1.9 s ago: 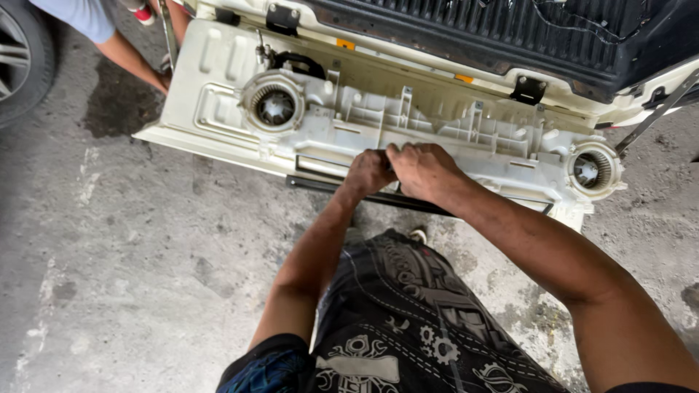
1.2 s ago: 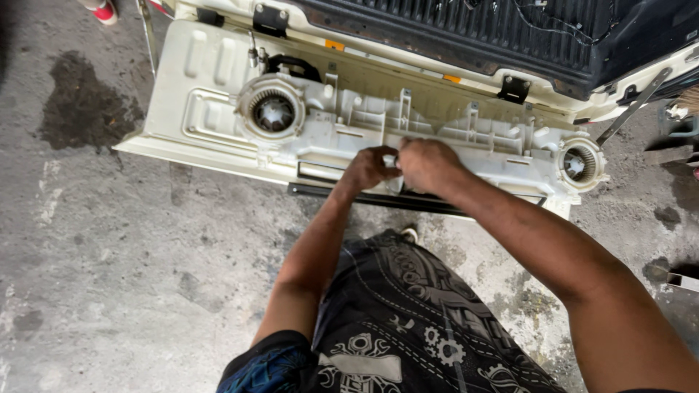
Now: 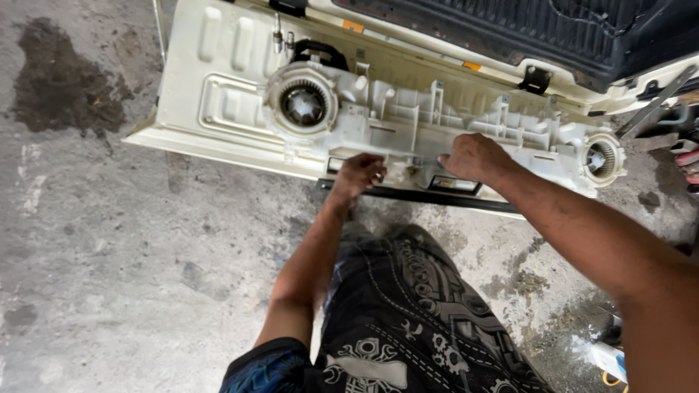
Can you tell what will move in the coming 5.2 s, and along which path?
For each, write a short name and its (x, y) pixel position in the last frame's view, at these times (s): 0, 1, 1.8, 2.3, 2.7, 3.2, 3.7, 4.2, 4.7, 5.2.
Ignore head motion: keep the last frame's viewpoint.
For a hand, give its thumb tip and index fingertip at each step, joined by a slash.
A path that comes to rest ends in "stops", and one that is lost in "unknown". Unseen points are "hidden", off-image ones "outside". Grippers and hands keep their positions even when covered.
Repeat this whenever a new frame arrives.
long screwdriver with black and teal handle: (433, 163) hidden (399, 201) (357, 186) (358, 190) (340, 181) (320, 160) (329, 166) (329, 156) (299, 107)
left hand: (379, 164)/(381, 161) (377, 171)/(375, 186) (327, 159)/(332, 159) (308, 154)/(314, 161) (319, 157)/(325, 160) (324, 164)/(329, 164) (321, 165)/(325, 169) (321, 163)/(325, 162) (324, 165)/(326, 161) (314, 143)/(307, 121)
right hand: (443, 162)/(465, 171) (442, 174)/(443, 171) (419, 225)/(423, 207) (374, 208)/(381, 195) (370, 212)/(381, 205) (344, 204)/(357, 192) (336, 180)/(340, 168) (340, 193)/(347, 175) (349, 176)/(344, 167) (309, 147)/(301, 115)

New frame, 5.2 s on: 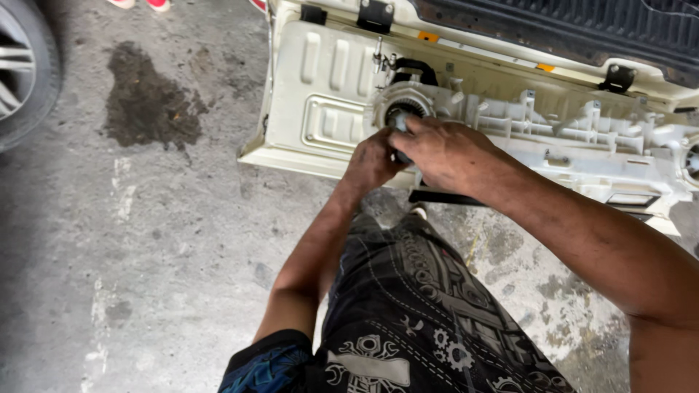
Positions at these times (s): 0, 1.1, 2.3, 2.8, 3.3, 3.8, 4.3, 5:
long screwdriver with black and teal handle: (400, 127) (396, 155) (403, 157) (416, 174) (424, 161) (429, 161) hidden hidden
left hand: (410, 159)/(403, 138) (409, 174)/(399, 145) (416, 172)/(415, 158) (411, 178)/(412, 166) (359, 150)/(362, 151) (344, 152)/(346, 145) (342, 145)/(344, 139) (348, 142)/(345, 138)
right hand: (415, 168)/(406, 136) (406, 162)/(426, 155) (417, 165)/(436, 154) (421, 190)/(432, 180) (425, 153)/(448, 165) (434, 154)/(455, 154) (415, 176)/(428, 175) (424, 166)/(425, 166)

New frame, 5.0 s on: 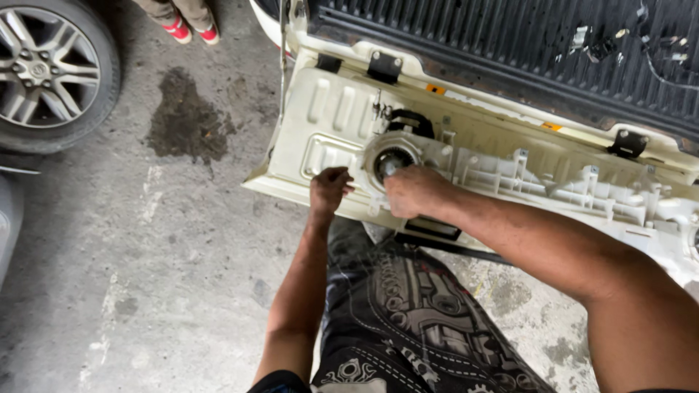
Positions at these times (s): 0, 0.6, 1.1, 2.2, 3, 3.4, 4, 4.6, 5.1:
long screwdriver with black and teal handle: hidden (443, 188) (450, 200) (394, 141) (397, 139) (411, 143) (414, 140) (410, 141) (400, 137)
left hand: (347, 173)/(346, 169) (380, 150)/(391, 152) (403, 158)/(413, 167) (399, 166)/(409, 170) (418, 149)/(411, 119) (429, 155)/(422, 116) (425, 147)/(420, 107) (422, 153)/(426, 122) (409, 167)/(419, 151)
right hand: (407, 204)/(409, 205) (461, 211)/(464, 197) (462, 225)/(473, 217) (398, 156)/(408, 146) (394, 134)/(419, 132) (403, 141)/(426, 145) (418, 138)/(441, 166) (415, 137)/(435, 150) (389, 126)/(403, 117)

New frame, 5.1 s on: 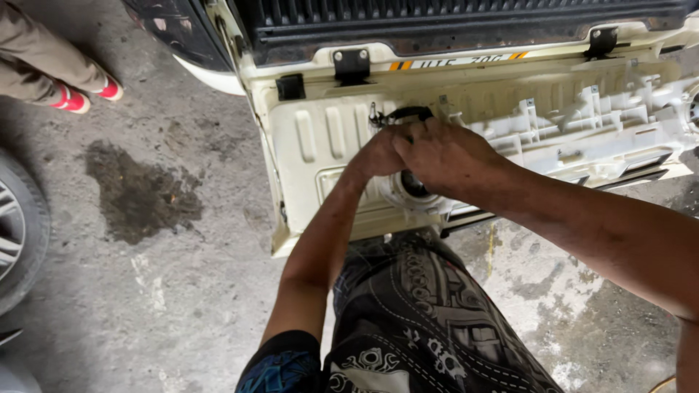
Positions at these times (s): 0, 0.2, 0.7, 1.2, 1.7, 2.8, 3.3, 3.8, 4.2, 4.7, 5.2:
long screwdriver with black and teal handle: (406, 139) (405, 140) (386, 143) (382, 156) hidden (504, 126) (533, 121) (534, 128) (526, 114) (490, 128) (495, 126)
small silver metal bracket: outside outside outside outside outside outside outside outside (440, 41) (377, 105) (380, 119)
left hand: (418, 159)/(422, 136) (420, 156)/(420, 141) (372, 141)/(370, 155) (369, 134)/(375, 154) (368, 133)/(379, 155) (461, 81)/(451, 80) outside outside (399, 56)/(396, 56) (351, 106)/(352, 102) (370, 117)/(375, 113)
right hand: (404, 145)/(414, 127) (418, 149)/(437, 143) (407, 160)/(410, 142) (413, 167)/(413, 159) (403, 169)/(405, 164) (513, 156)/(509, 157) (536, 145)/(541, 146) (540, 151)/(542, 150) (524, 144)/(522, 141) (489, 159)/(487, 156) (491, 157)/(488, 154)

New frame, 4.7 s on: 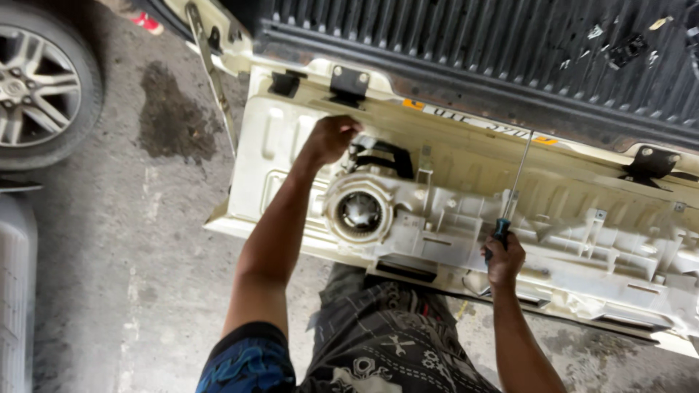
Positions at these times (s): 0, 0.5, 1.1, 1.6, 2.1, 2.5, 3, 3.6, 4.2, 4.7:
long screwdriver with black and teal handle: (509, 207) (514, 208) (517, 210) (516, 208) (517, 216) (532, 203) (556, 212) (559, 200) (478, 236) (445, 245)
small silver metal bracket: (365, 142) (380, 155) (380, 157) (377, 162) (377, 156) (377, 150) (378, 143) stops
left hand: (355, 130)/(359, 127) (381, 145)/(388, 143) (380, 150)/(382, 140) (376, 161)/(377, 143) (388, 159)/(387, 145) (491, 106)/(490, 95) (552, 72)/(556, 70) (549, 91)/(552, 87) (429, 160)/(433, 152) (387, 159)/(400, 163)
right hand: (491, 239)/(492, 234) (493, 238)/(493, 233) (496, 239)/(494, 233) (496, 236)/(495, 230) (496, 240)/(497, 237) (524, 236)/(530, 234) (550, 245)/(560, 243) (546, 234)/(559, 231) (485, 276)/(495, 265) (451, 280)/(464, 265)

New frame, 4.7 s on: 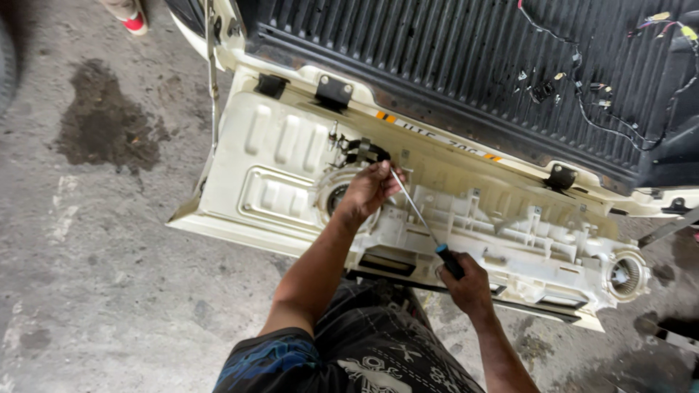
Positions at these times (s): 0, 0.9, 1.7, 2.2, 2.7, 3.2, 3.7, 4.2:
long screwdriver with black and teal handle: (433, 237) (429, 197) (403, 173) (400, 164) (367, 141) (386, 143) (399, 154) (391, 148)
left hand: (384, 161)/(394, 165) (379, 166)/(390, 165) (384, 164)/(395, 165) (384, 163)/(395, 165) (375, 161)/(373, 157) (392, 154)/(391, 148) (392, 155)/(393, 148) (381, 171)/(376, 143)
right hand: (440, 267)/(449, 253) (454, 226)/(460, 208) (422, 197)/(427, 180) (418, 186)/(421, 169) (408, 133)/(396, 132) (397, 143)/(413, 138) (404, 152)/(424, 137) (401, 151)/(415, 137)

